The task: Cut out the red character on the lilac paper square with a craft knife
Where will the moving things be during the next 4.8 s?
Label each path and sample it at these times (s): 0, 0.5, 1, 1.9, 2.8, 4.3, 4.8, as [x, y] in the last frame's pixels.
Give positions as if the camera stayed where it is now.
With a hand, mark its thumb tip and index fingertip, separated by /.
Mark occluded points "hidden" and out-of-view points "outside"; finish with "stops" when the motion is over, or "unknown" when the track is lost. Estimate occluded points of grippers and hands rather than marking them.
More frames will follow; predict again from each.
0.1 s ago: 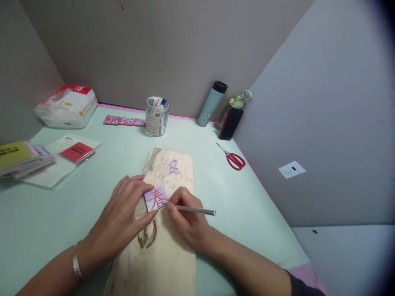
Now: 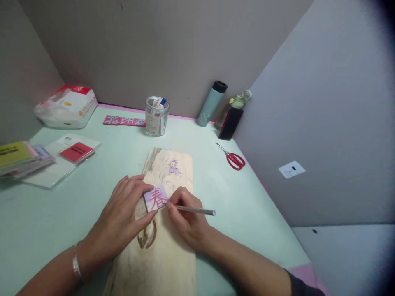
lilac paper square with red character: [156, 198] [156, 198] [156, 198] [157, 198] [154, 204] stops
left hand: [153, 206]/[153, 192] [153, 206]/[154, 193] [153, 206]/[154, 192] [154, 206]/[155, 192] [161, 216]/[155, 191] stops

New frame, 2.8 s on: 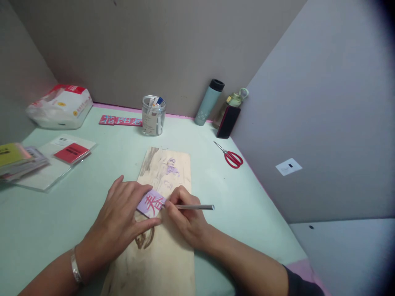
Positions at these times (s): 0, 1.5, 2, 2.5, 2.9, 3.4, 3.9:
lilac paper square with red character: [151, 204] [152, 206] [152, 206] [154, 206] [158, 208] stops
left hand: [159, 216]/[153, 191] [155, 217]/[152, 198] [157, 216]/[153, 198] [159, 216]/[150, 201] [159, 219]/[146, 207] [158, 219]/[157, 196] [159, 219]/[157, 197]

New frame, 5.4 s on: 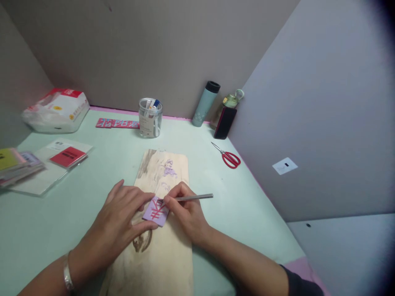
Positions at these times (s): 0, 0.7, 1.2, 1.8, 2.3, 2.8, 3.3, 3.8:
silver craft knife: [185, 198] [186, 199] [186, 200] [186, 199] [172, 204] stops
right hand: [164, 198]/[171, 203] [168, 197]/[174, 204] [167, 198]/[174, 205] [167, 199]/[175, 203] [169, 194]/[162, 188] [205, 141]/[210, 134] [222, 125]/[229, 124] [221, 125]/[228, 120]

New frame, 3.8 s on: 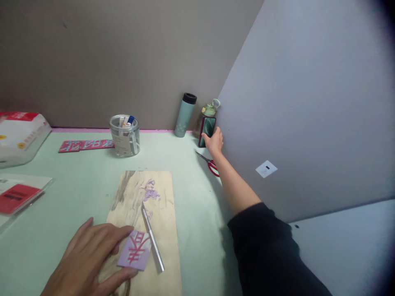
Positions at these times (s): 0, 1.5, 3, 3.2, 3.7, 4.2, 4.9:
silver craft knife: [152, 238] [172, 223] [178, 226] [180, 226] [177, 225] [175, 228] [175, 228]
left hand: [134, 269]/[129, 232] [132, 264]/[130, 232] [136, 257]/[129, 222] [127, 253]/[131, 221] [134, 254]/[135, 229] stops
right hand: [203, 135]/[210, 129] [158, 226]/[156, 222] [148, 230]/[150, 231] [149, 228]/[156, 231] [152, 226]/[160, 233] [150, 228]/[159, 236] [150, 228]/[159, 237]

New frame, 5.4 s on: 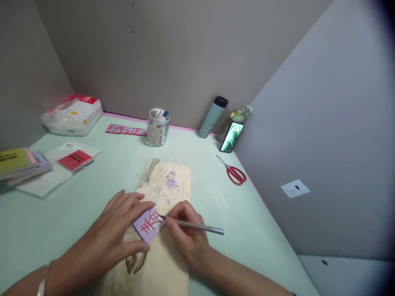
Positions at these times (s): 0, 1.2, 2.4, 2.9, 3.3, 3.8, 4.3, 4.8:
silver craft knife: [191, 224] [184, 222] [186, 214] [184, 218] [180, 240] [182, 241] [173, 254] [171, 260]
left hand: [145, 238]/[153, 206] [153, 236]/[152, 210] [152, 236]/[153, 210] [153, 235]/[153, 210] [154, 237]/[153, 210] [154, 236]/[153, 210] stops
right hand: [168, 217]/[172, 224] [162, 217]/[168, 223] [163, 212]/[170, 217] [162, 215]/[169, 220] [161, 221]/[165, 231] [162, 221]/[165, 232] [159, 225]/[159, 238] [162, 224]/[161, 237]

